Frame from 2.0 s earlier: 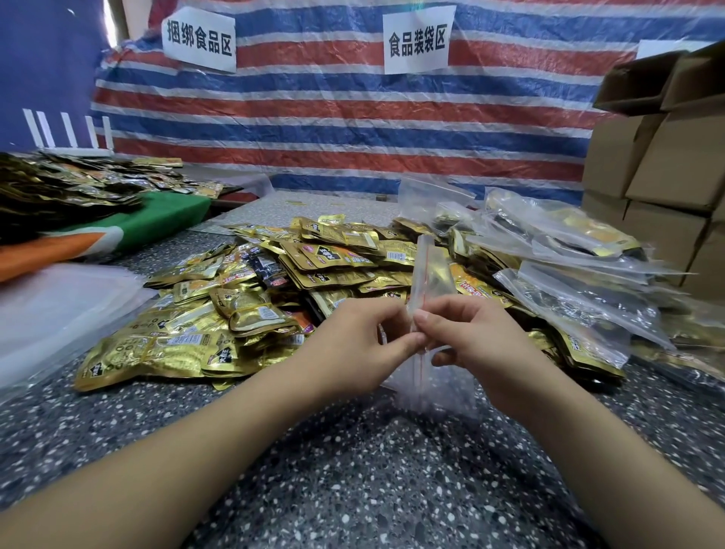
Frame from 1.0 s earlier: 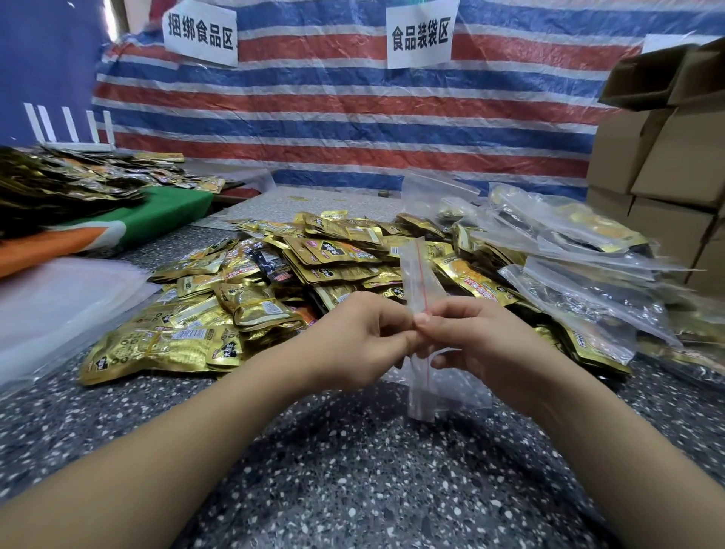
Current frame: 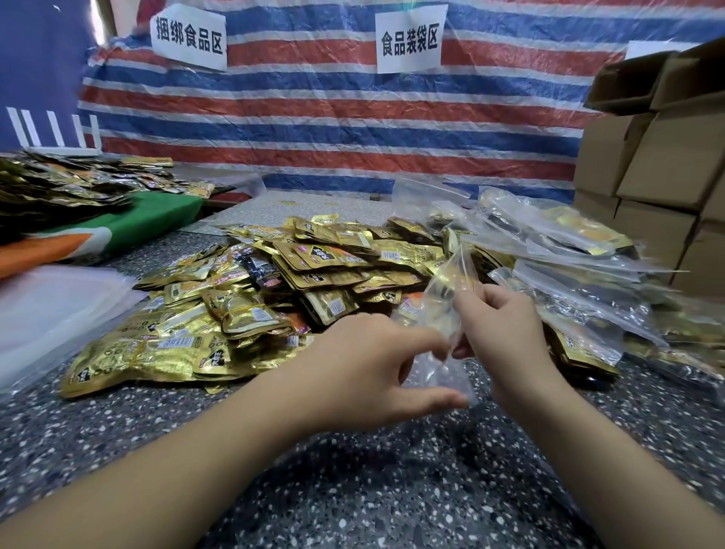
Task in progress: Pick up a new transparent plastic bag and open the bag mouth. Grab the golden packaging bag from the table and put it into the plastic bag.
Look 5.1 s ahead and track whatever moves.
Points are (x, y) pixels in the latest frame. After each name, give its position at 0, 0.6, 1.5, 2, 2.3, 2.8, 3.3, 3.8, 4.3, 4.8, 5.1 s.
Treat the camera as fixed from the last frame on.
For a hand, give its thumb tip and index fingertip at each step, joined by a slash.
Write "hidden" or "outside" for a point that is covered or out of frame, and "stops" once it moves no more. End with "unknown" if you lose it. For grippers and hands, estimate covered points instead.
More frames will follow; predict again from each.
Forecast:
transparent zip bag: (442, 334) (415, 349) (393, 345) (385, 356) (389, 355) (400, 342) (399, 340) (398, 337) (406, 330) stops
bundle of golden snack packets: (346, 235) (346, 235) (346, 235) (310, 228) (311, 226) (379, 177) (412, 189) (408, 249) (416, 253) (413, 304) (398, 334)
left hand: (462, 393)/(446, 358) (384, 267)/(348, 319) (378, 277)/(343, 320) (378, 279)/(345, 322) (379, 280)/(347, 323) (370, 290)/(348, 319) (366, 284)/(339, 311) (355, 256)/(337, 293) (347, 254)/(354, 234) (354, 253)/(366, 234) (350, 250)/(360, 239)
right hand: (453, 302)/(459, 323) (510, 275)/(499, 296) (359, 245)/(345, 215) (325, 242)/(326, 226) (332, 242)/(332, 229) (393, 173)/(382, 181) (434, 198)/(416, 190) (430, 267)/(408, 256) (436, 268)/(414, 260) (426, 310)/(418, 311) (409, 318)/(412, 320)

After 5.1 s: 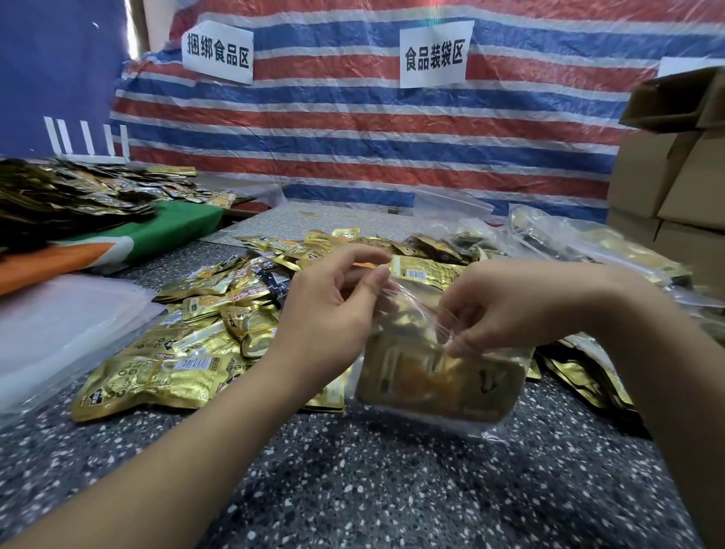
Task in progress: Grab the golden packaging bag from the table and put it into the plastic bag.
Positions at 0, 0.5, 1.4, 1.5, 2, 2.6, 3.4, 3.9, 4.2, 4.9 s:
transparent zip bag: (442, 362) (437, 352) (442, 354) (447, 383) (443, 390) (427, 407) (429, 397) (429, 399) (428, 394) (423, 382)
bundle of golden snack packets: (442, 376) (435, 381) (434, 399) (428, 423) (424, 428) (413, 429) (420, 420) (423, 423) (416, 417) (414, 414)
bundle of golden snack packets: (341, 272) (341, 272) (341, 272) (341, 272) (341, 272) (337, 277) (482, 216) (450, 237) (442, 244) (443, 305)
left hand: (383, 274)/(395, 262) (413, 300)/(411, 319) (387, 276)/(403, 294) (386, 282)/(403, 303) (389, 304)/(418, 308) (409, 336)/(397, 337) (396, 293)/(371, 337) (369, 308)/(391, 317) (358, 299)/(387, 303) (360, 287)/(385, 294)
right hand: (445, 351)/(448, 353) (435, 295)/(453, 327) (443, 258)/(458, 288) (445, 245)/(455, 274) (367, 290)/(336, 244) (357, 281)/(341, 263) (481, 218)/(473, 219) (453, 263)/(431, 244) (443, 260)/(427, 249) (444, 321)/(439, 319)

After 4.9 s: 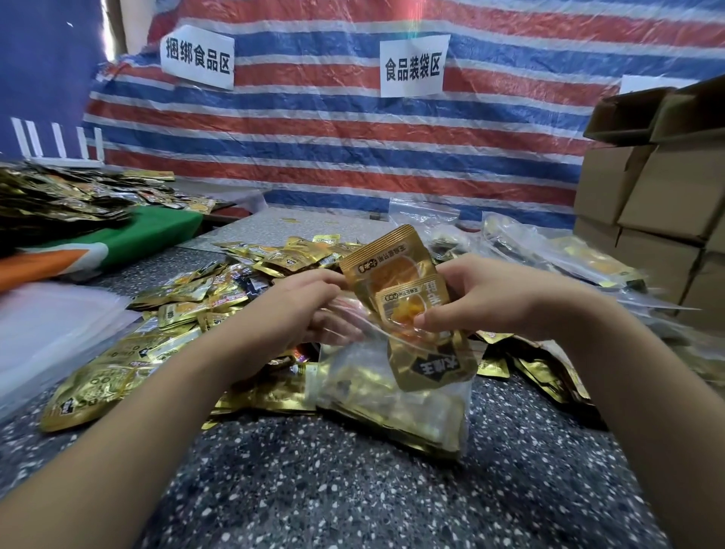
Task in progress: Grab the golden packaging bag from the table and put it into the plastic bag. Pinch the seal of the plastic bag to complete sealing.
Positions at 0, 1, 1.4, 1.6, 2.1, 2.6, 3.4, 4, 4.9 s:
transparent zip bag: (397, 383) (416, 380) (433, 393) (425, 381) (422, 385) (421, 353) (443, 285) (480, 301) (488, 310)
bundle of golden snack packets: (387, 413) (388, 405) (391, 414) (382, 405) (381, 412) (399, 389) (438, 376) (455, 393) (438, 386)
bundle of golden snack packets: (408, 308) (443, 346) (453, 390) (436, 381) (434, 394) (441, 367) (471, 308) (489, 312) (489, 328)
left hand: (336, 292)/(360, 298) (360, 289)/(373, 321) (392, 298)/(389, 340) (371, 285)/(376, 327) (374, 287)/(401, 314) (358, 255)/(382, 276) (403, 165)/(423, 191) (454, 146)/(462, 189) (457, 165)/(460, 194)
right hand: (414, 324)/(410, 322) (442, 350)/(459, 344) (442, 391)/(453, 382) (422, 364)/(422, 355) (395, 383)/(409, 370) (399, 350)/(420, 338) (480, 188)/(478, 199) (463, 166)/(479, 195) (459, 176)/(468, 207)

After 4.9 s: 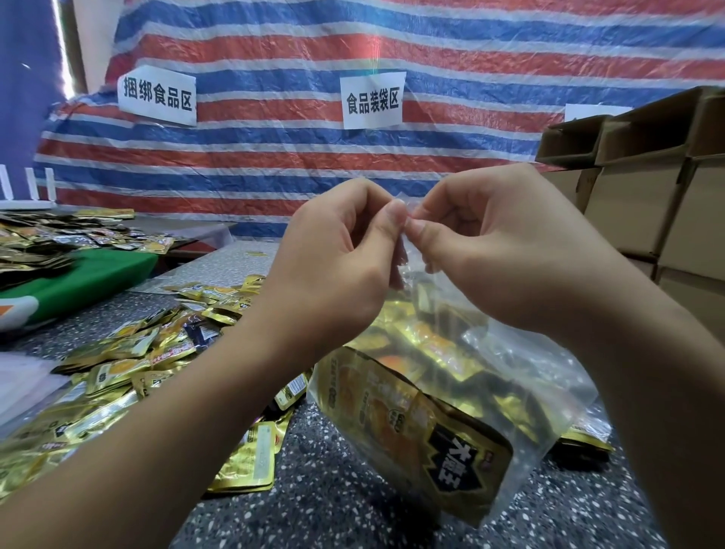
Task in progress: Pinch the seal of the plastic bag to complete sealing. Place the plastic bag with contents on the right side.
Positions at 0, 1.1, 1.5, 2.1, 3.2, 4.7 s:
transparent zip bag: (442, 362) (363, 333) (341, 302) (330, 316) (427, 250) (558, 301)
bundle of golden snack packets: (391, 458) (341, 462) (317, 415) (306, 433) (378, 261) hidden
bundle of golden snack packets: (413, 428) (354, 389) (321, 354) (311, 362) (401, 248) (570, 288)
left hand: (398, 206)/(403, 236) (348, 158)/(356, 203) (285, 148)/(304, 187) (277, 148)/(294, 181) (348, 189)/(350, 200) (374, 238)/(364, 272)
right hand: (400, 217)/(412, 250) (412, 217)/(429, 247) (421, 235)/(446, 264) (429, 242)/(456, 269) (472, 246)/(454, 251) (419, 278)/(419, 312)

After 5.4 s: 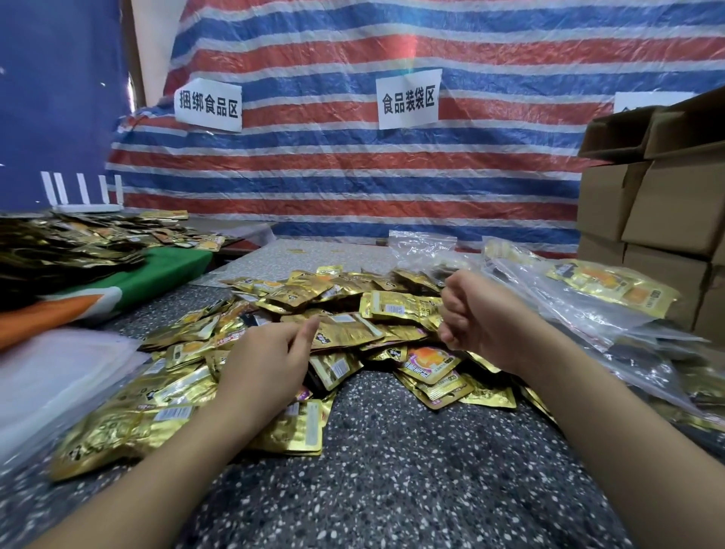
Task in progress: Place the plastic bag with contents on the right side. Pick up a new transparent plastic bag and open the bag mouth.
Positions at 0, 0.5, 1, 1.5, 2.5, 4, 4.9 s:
transparent zip bag: (57, 379) (57, 379) outside (308, 325) (412, 308) (448, 329) (451, 309)
left hand: (320, 319)/(302, 359) (151, 329)/(120, 321) (126, 352)/(122, 344) (346, 317)/(354, 309) (426, 264)/(421, 293) (442, 280)/(431, 314) (420, 263)/(422, 245)
right hand: (446, 284)/(457, 311) (433, 290)/(446, 319) (427, 297)/(439, 328) (408, 282)/(403, 348) (424, 277)/(418, 296) (425, 300)/(432, 316) (446, 267)/(460, 282)

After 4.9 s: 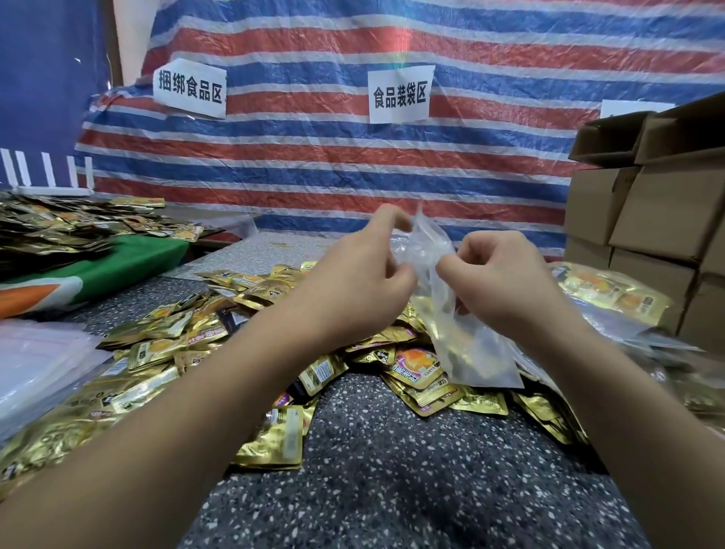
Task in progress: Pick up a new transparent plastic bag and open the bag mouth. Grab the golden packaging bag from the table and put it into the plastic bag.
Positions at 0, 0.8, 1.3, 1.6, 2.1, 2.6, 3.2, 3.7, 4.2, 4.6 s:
transparent zip bag: (453, 311) (452, 317) (389, 369) (374, 447) (370, 466) (370, 469) (395, 446) (380, 439) (366, 432) (380, 447)
bundle of golden snack packets: (314, 331) (314, 331) (314, 331) (314, 331) (307, 327) (313, 328) (408, 216) (359, 309) (372, 306) (384, 346)
left hand: (416, 259)/(418, 240) (419, 239)/(389, 266) (340, 231)/(318, 290) (334, 337)/(299, 383) (325, 352)/(287, 388) (312, 358)/(279, 385) (332, 361)/(330, 372) (315, 331)/(322, 341) (296, 302)/(317, 312) (305, 306)/(330, 321)
right hand: (443, 264)/(456, 282) (475, 239)/(493, 259) (491, 215)/(495, 240) (407, 290)/(406, 303) (329, 357)/(307, 306) (329, 326)/(320, 317) (428, 224)/(407, 213) (390, 315)/(371, 305) (400, 305)/(374, 288) (394, 327)/(379, 320)

